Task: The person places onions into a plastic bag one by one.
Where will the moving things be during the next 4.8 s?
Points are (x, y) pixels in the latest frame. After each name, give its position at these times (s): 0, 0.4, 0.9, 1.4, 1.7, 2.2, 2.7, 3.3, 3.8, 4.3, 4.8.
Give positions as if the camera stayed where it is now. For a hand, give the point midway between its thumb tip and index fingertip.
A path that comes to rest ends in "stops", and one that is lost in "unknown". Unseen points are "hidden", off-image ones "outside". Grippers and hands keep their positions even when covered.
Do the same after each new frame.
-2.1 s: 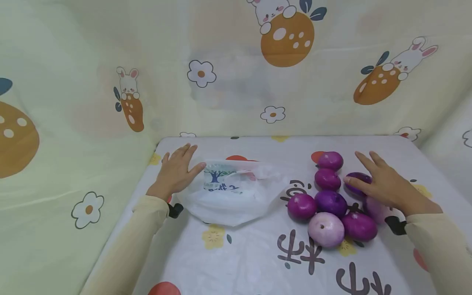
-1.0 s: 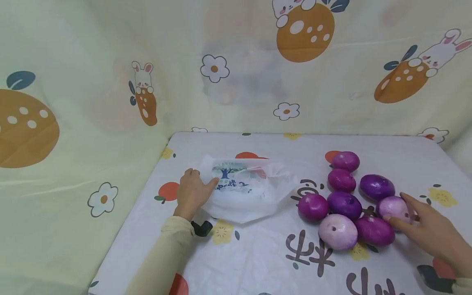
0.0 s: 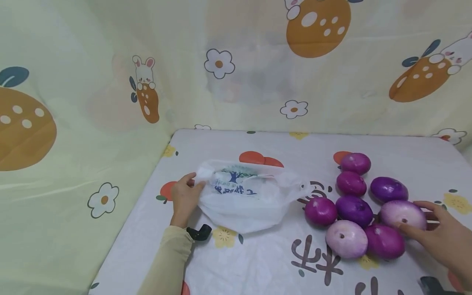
pale purple onion: (403, 217) (400, 214) (399, 216) (406, 214) (406, 206) (396, 199) (382, 193) (369, 187) (352, 182) (339, 180) (326, 178)
right hand: (409, 207) (405, 202) (406, 206) (412, 201) (413, 197) (401, 191) (387, 186) (373, 181) (357, 176) (344, 174) (329, 173)

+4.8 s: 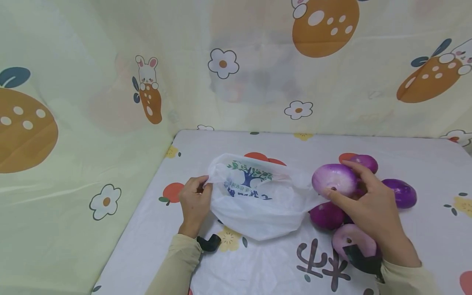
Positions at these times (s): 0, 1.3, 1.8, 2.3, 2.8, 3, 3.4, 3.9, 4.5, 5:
pale purple onion: (335, 181) (294, 186) (286, 192) (282, 197) (282, 195) (282, 191) (285, 187) stops
right hand: (338, 176) (296, 181) (289, 187) (285, 192) (283, 193) (285, 193) (298, 192) (359, 201) (391, 235) (386, 242)

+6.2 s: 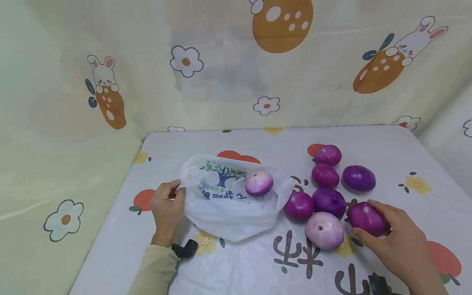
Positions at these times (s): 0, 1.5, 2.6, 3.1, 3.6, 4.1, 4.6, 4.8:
magenta onion: (367, 219) (353, 199) (331, 192) (315, 189) (296, 189) (282, 188) (268, 188) (264, 189)
right hand: (365, 215) (350, 197) (329, 190) (312, 189) (296, 189) (282, 188) (270, 187) (266, 189)

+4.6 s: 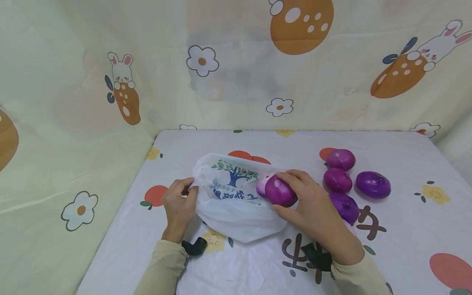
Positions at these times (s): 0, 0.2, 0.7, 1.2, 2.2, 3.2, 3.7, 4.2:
magenta onion: (281, 190) (277, 191) (272, 194) (268, 200) (261, 204) stops
right hand: (282, 189) (278, 190) (272, 194) (269, 199) (263, 204) (259, 207) (273, 205) (317, 213)

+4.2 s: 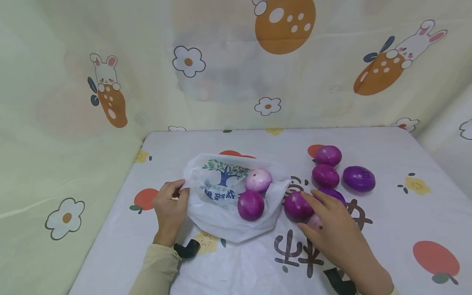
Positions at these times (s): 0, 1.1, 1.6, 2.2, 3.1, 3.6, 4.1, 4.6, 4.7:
pale pink onion: (316, 224) (324, 230) (323, 230) (323, 226) (309, 210) (294, 200) (284, 195) (267, 186) (262, 185)
right hand: (306, 208) (322, 228) (323, 228) (323, 223) (314, 209) (300, 201) (291, 195) (276, 186) (271, 185)

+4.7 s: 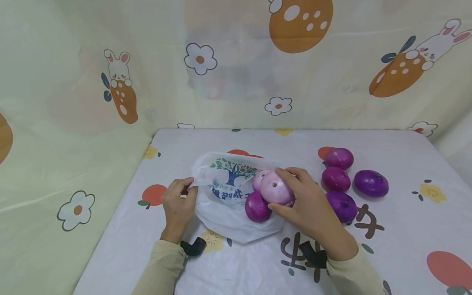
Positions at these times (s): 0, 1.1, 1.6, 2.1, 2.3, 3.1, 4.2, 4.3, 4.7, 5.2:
pale pink onion: (277, 188) (250, 188) (242, 190) (239, 191) (237, 192) (234, 194) stops
right hand: (280, 186) (253, 187) (245, 190) (242, 191) (240, 191) (239, 193) (301, 194) (305, 198) (305, 206) (307, 204)

